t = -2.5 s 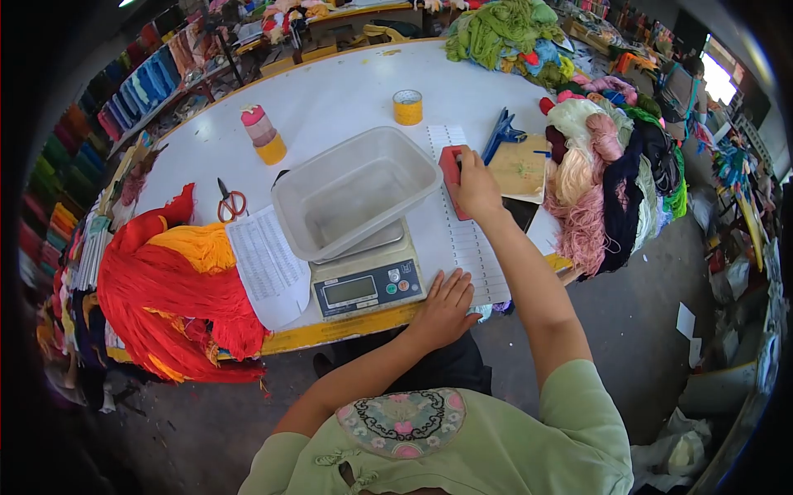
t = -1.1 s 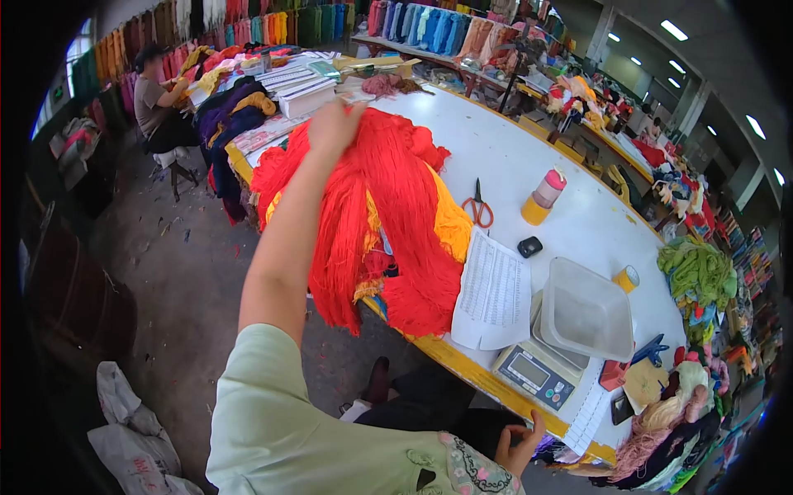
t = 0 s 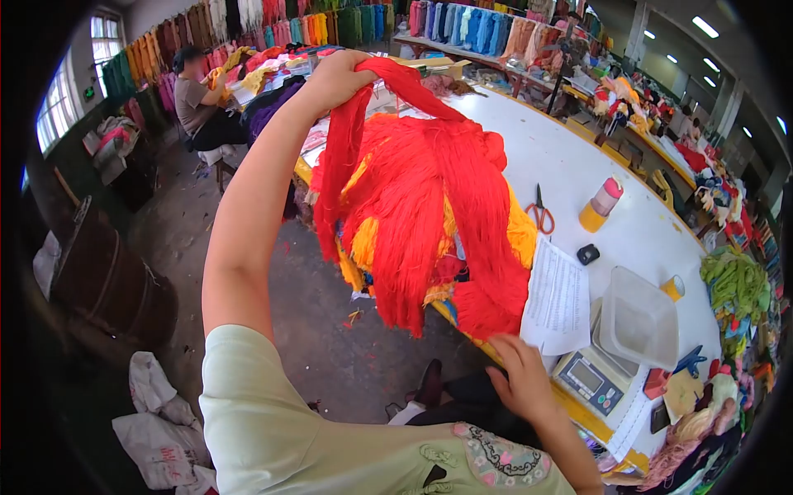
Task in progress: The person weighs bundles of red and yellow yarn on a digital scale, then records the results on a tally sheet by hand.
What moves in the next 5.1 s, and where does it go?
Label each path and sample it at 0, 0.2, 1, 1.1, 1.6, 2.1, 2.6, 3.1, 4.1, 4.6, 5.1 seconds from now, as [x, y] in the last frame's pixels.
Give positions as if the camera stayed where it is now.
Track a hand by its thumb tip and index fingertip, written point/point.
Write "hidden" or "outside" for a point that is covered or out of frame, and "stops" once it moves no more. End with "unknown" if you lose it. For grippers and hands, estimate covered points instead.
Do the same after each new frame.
large red yarn hank: [369, 72] [347, 55] [387, 376] [447, 389] [563, 349] [576, 342] [542, 324] [550, 318] [489, 324] [382, 273] [501, 351]
left hand: [374, 74]/[372, 73] [353, 58]/[355, 62] [386, 408]/[421, 375] [475, 384]/[504, 353] [572, 289]/[598, 296] [589, 281]/[616, 300] [533, 248]/[583, 254] [595, 199]/[636, 202] [605, 219]/[695, 265] [317, 24]/outside [508, 359]/[529, 323]
right hand: [495, 372]/[497, 339] [469, 335]/[468, 293] [376, 401]/[365, 381] [428, 394]/[417, 376] [583, 414]/[610, 397] [563, 384]/[579, 367] [596, 416]/[601, 415] [557, 421]/[563, 417] [451, 378]/[449, 358] [472, 390]/[474, 380] [519, 394]/[524, 381]

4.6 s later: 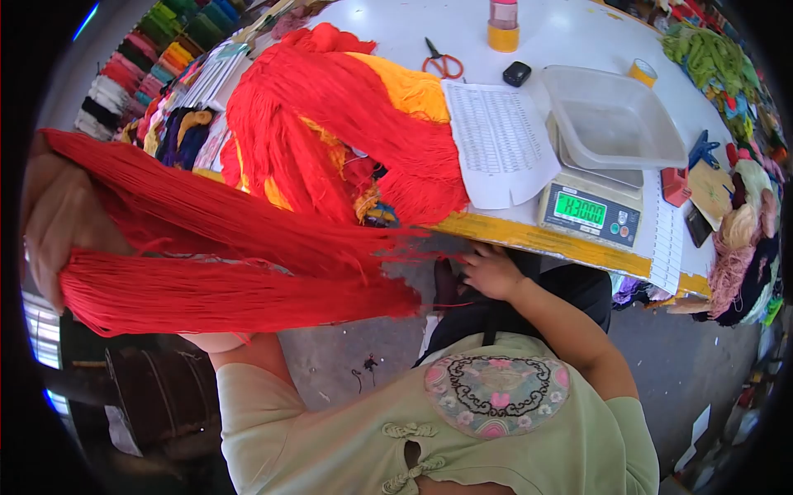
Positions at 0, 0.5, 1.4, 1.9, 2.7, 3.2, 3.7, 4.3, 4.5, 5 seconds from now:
large red yarn hank: [198, 254] [375, 252] [540, 221] [544, 230] [373, 245] [306, 250] [412, 213] [466, 207] [466, 209] [446, 247]
small red yarn bundle: hidden hidden hidden hidden [615, 321] [604, 343] [741, 247] [649, 28] [602, 100] [609, 125]
right hand: [467, 278]/[464, 266] [491, 271]/[490, 253] [580, 250]/[579, 243] [602, 247]/[597, 244] [680, 331]/[677, 339] [684, 364]/[678, 367] unknown

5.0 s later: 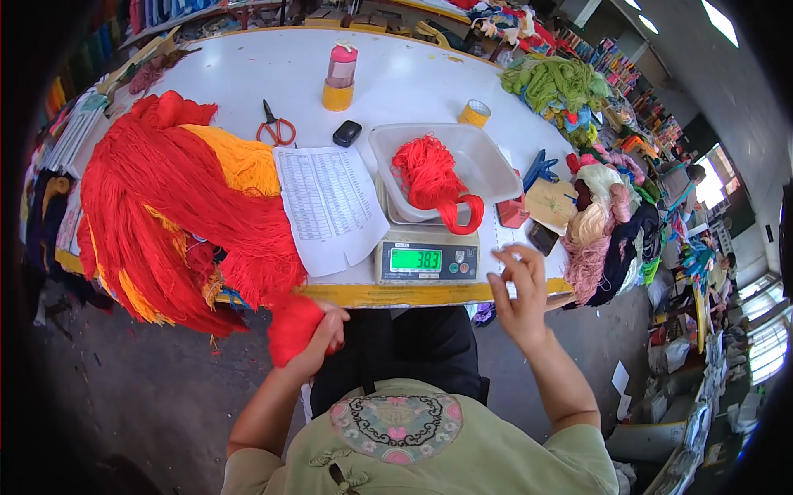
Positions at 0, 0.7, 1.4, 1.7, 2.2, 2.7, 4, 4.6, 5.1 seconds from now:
large red yarn hank: [295, 327] [334, 342] [347, 317] [438, 343] [420, 339] [427, 332] [399, 322] [216, 324] [346, 301]
small red yarn bundle: [434, 177] [434, 177] [572, 279] [485, 362] [471, 359] [459, 340] [453, 334] [393, 372] [404, 369]
small white label: hidden hidden hidden hidden [513, 296] [461, 321] [438, 324] [405, 375] [402, 368]
left hand: [332, 317]/[344, 320] [373, 331]/[384, 304] [371, 334]/[393, 271] [484, 372]/[488, 345] [462, 350]/[472, 331] [469, 341]/[475, 293] [448, 319]/[445, 326] [210, 303]/[215, 288] [367, 336]/[401, 266]
right hand: [486, 281]/[492, 259] [433, 307]/[439, 287] [644, 321]/[647, 316] [482, 369]/[491, 364] [532, 298]/[535, 290] [476, 331]/[481, 331] [454, 332]/[463, 301] [516, 369]/[513, 366] [382, 321]/[386, 306]

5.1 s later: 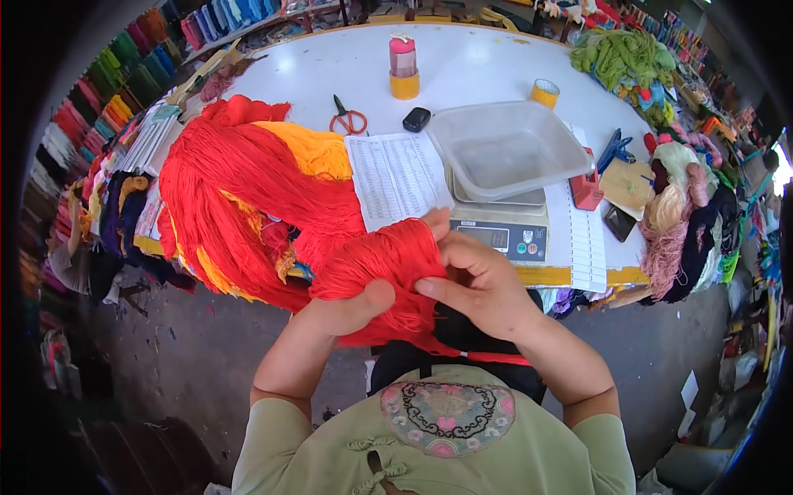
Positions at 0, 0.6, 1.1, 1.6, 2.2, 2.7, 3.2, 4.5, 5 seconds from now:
large red yarn hank: [382, 262] [413, 263] [370, 284] [260, 298] [281, 278] [335, 259] [335, 276] [379, 290] [349, 293]
small red yarn bundle: hidden hidden [471, 291] [543, 338] [623, 183] [505, 135] [497, 167] stops
left hand: [382, 288]/[439, 232] [455, 286]/[454, 251] [380, 296]/[409, 306] [129, 238]/[132, 237] [336, 228]/[352, 241] [375, 239]/[377, 246] [369, 253]/[378, 260] [412, 297]/[427, 263] [387, 293]/[395, 262]
right hand: [420, 286]/[426, 272] [448, 275]/[448, 273] [495, 289]/[487, 294] [632, 318]/[630, 331] unknown

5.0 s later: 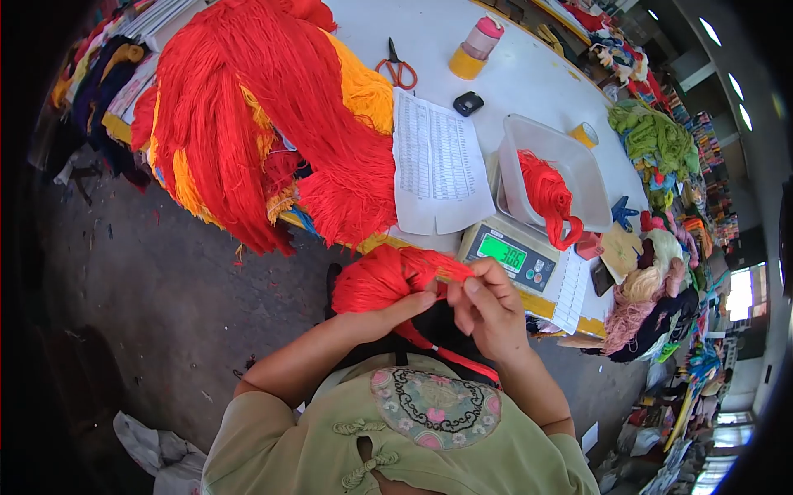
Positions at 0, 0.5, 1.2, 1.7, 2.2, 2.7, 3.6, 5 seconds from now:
large red yarn hank: [382, 278] [343, 300] [327, 318] [401, 301] [512, 340] [470, 318] [467, 316] [410, 275]
small red yarn bundle: [548, 196] [548, 196] [548, 187] [568, 203] [585, 375] [515, 365] [508, 356] [466, 345]
small white label: hidden hidden hidden hidden hidden [565, 319] [506, 312] [422, 337]
left hand: [429, 293]/[443, 259] [304, 339]/[303, 340] [334, 350]/[382, 316] [445, 310]/[454, 314] [543, 399]/[583, 353] [505, 345]/[517, 323] [505, 334]/[528, 286] [399, 310]/[405, 321]
right hand: [461, 282]/[453, 283] [725, 115]/[718, 120] [568, 260]/[578, 242] [615, 263]/[617, 256] [540, 392]/[542, 383] [562, 325]/[570, 314] [519, 319]/[514, 308] [558, 369]/[554, 369]

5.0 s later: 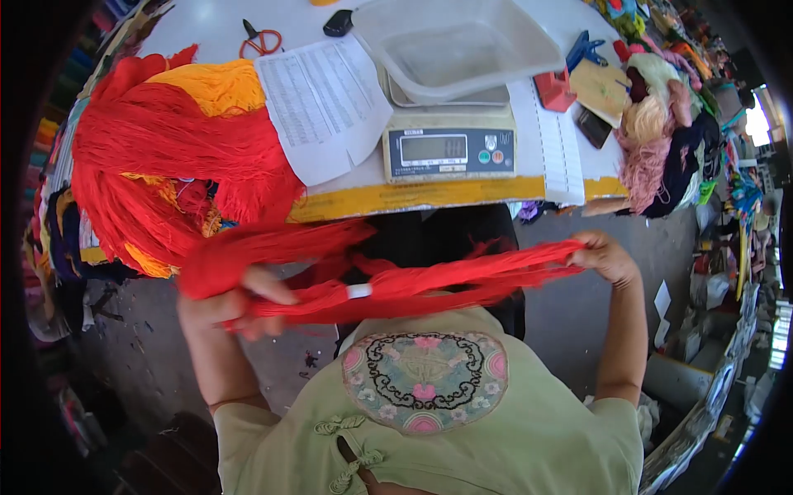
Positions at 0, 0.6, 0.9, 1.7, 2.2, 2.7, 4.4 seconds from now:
large red yarn hank: [242, 257] [194, 268] [255, 251] [300, 206] [200, 277] [176, 289] [285, 313]
small red yarn bundle: hidden hidden hidden [360, 172] [498, 235] [490, 268] [475, 1]
small white label: [359, 291] [435, 280] stops
left hand: [225, 305]/[280, 299] [225, 309]/[251, 196] [288, 399]/[329, 160] [360, 213]/[358, 213] [92, 250]/[92, 239] [98, 296]/[81, 275] [293, 312]/[294, 320]
right hand: [569, 259]/[567, 259] [481, 258]/[474, 235] [328, 277]/[327, 243] [393, 191]/[379, 190] [587, 216]/[580, 231] [607, 242]/[605, 251] unknown

